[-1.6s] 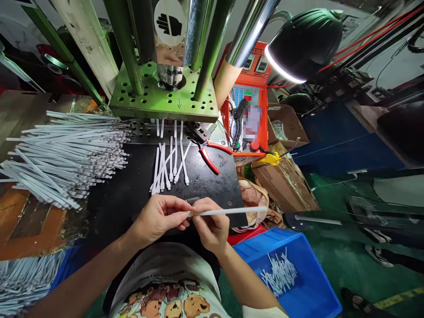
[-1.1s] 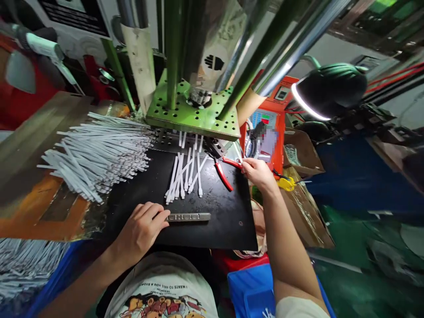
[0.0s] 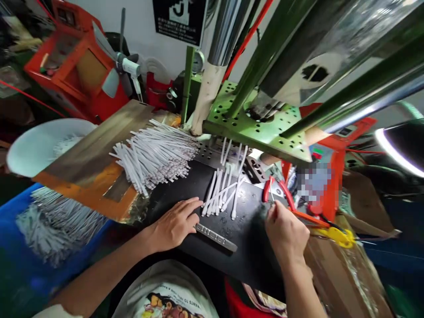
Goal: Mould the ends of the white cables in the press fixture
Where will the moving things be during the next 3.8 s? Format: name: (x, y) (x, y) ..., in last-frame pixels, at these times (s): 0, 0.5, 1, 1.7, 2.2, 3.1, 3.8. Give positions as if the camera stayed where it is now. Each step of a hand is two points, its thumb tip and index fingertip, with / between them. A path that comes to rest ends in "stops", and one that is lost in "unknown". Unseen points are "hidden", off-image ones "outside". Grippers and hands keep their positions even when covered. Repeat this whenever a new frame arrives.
slotted metal fixture bar: (215, 237) (215, 237) (215, 237) (210, 233) (205, 231) (202, 231) (202, 231)
white flat cable: (272, 193) (257, 201) stops
white flat cable: hidden hidden hidden (201, 215) (202, 249) (203, 245) (203, 245)
white flat cable: hidden hidden (199, 187) (253, 252) (215, 276) (228, 265) (228, 265)
white flat cable: hidden hidden hidden hidden hidden (200, 181) (243, 264)
left hand: (192, 227)/(196, 227) (154, 163)/(157, 167) (150, 167)/(155, 159) (196, 228)/(200, 230) (197, 231)/(201, 233) (172, 166)/(173, 167) (181, 202)/(184, 199)
right hand: (271, 205)/(272, 203) (195, 170)/(192, 169) (218, 205)/(211, 202) (218, 242)/(213, 237) (211, 246)/(205, 240) (213, 199)/(209, 199) (224, 249)/(219, 245)

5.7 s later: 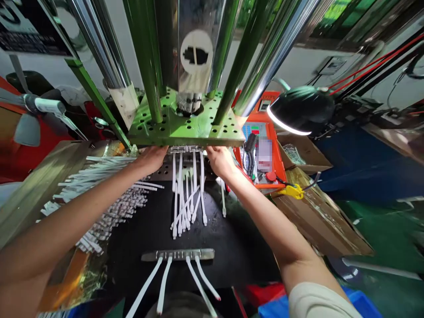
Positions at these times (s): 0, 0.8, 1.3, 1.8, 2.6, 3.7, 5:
slotted metal fixture bar: (178, 255) (169, 216) hidden hidden hidden hidden hidden
slotted metal fixture bar: (187, 150) (183, 259) (174, 256) (174, 256) (174, 256) (174, 256) (183, 251)
white flat cable: (164, 284) (153, 274) (180, 164) stops
white flat cable: (200, 286) (187, 281) (192, 163) stops
white flat cable: (144, 288) (126, 280) (171, 164) stops
white flat cable: (207, 279) (195, 270) (197, 164) stops
white flat cable: (174, 171) (158, 300) (153, 283) (153, 283) (153, 283) (153, 283) (170, 277)
white flat cable: (180, 172) (168, 312) (163, 286) (163, 286) (163, 286) (163, 286) (170, 291)
white flat cable: (195, 172) (198, 306) (188, 280) (188, 280) (188, 280) (188, 280) (197, 280)
white flat cable: (202, 172) outside (200, 285) (200, 285) (200, 285) (200, 285) (210, 293)
white plastic moulding runner: (187, 149) (182, 254) (175, 250) (175, 250) (175, 250) (175, 250) hidden
left hand: (169, 150)/(176, 144) (139, 218)/(148, 214) (167, 149)/(174, 139) unknown
right hand: (207, 150)/(201, 149) (222, 255)/(208, 241) (202, 147)/(198, 142) (197, 146)/(196, 141) (237, 276)/(233, 253) (245, 268)/(234, 247) (301, 244)/(297, 239)

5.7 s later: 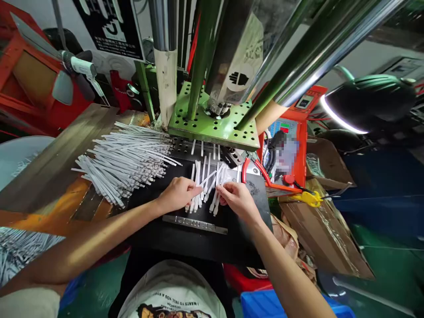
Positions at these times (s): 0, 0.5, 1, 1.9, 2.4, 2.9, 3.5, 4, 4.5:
white flat cable: hidden hidden hidden (194, 240) (192, 240) (192, 240) (178, 249) (179, 245) (179, 245)
white flat cable: hidden hidden (245, 212) (214, 251) (210, 248) (210, 248) (200, 257) (196, 253) (196, 253)
white flat cable: hidden hidden hidden hidden hidden (114, 241) (164, 255) (173, 242) (173, 242)
white flat cable: hidden hidden hidden hidden hidden (256, 245) (217, 260) (215, 253) (215, 253)
left hand: (202, 189)/(190, 198) (173, 162)/(172, 162) unknown
right hand: (216, 185)/(222, 199) (178, 161)/(177, 165) (212, 217)/(211, 220) (208, 220)/(191, 222) (161, 163)/(161, 160) (221, 229)/(216, 226) (214, 231)/(207, 229) (236, 133)/(231, 131) unknown

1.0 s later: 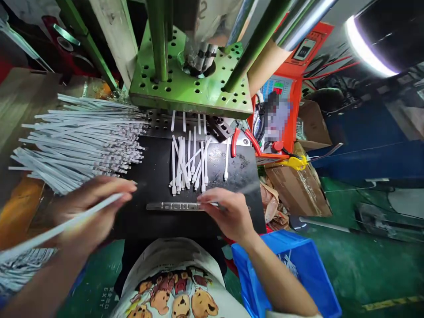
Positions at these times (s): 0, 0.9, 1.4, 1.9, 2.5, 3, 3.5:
white flat cable: hidden (180, 232) (177, 232) (177, 232) (170, 232) (172, 226) (172, 226)
white flat cable: (235, 193) (203, 238) (199, 235) (199, 235) (193, 236) (190, 229) (190, 229)
white flat cable: hidden hidden hidden (94, 242) (158, 237) (165, 225) (165, 225)
white flat cable: hidden hidden hidden (246, 213) (210, 232) (207, 226) (207, 226)
right hand: (200, 200)/(199, 204) (196, 203)/(179, 208) (134, 146)/(134, 143) (211, 210)/(206, 208) (203, 212)/(196, 211) (223, 97)/(217, 97) unknown

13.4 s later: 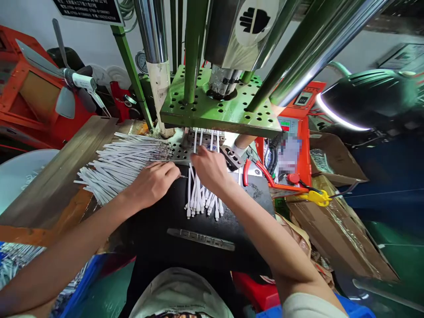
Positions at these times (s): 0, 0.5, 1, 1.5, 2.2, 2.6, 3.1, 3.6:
slotted metal fixture bar: (201, 239) (191, 237) (203, 238) (202, 237) (205, 240) (197, 240) (197, 240) (199, 237)
white flat cable: hidden (163, 245) (172, 268) (187, 266) (202, 275) (197, 276) stops
white flat cable: hidden (245, 247) (221, 273) (220, 280) (223, 271) (219, 269) stops
white flat cable: hidden hidden hidden hidden hidden hidden (180, 191) (238, 261)
left hand: (178, 176)/(176, 178) (169, 216)/(179, 209) (193, 244)/(199, 241) (197, 241)/(200, 239) (197, 242)/(196, 241) (139, 176)/(140, 179) (139, 185)/(143, 187) (179, 233)/(184, 233)
right hand: (197, 161)/(195, 165) (215, 245)/(211, 243) (210, 247)/(206, 245) (211, 248)/(205, 245) (209, 232)/(196, 234) (161, 171)/(158, 173) (205, 208)/(198, 207) (219, 246)/(213, 244)

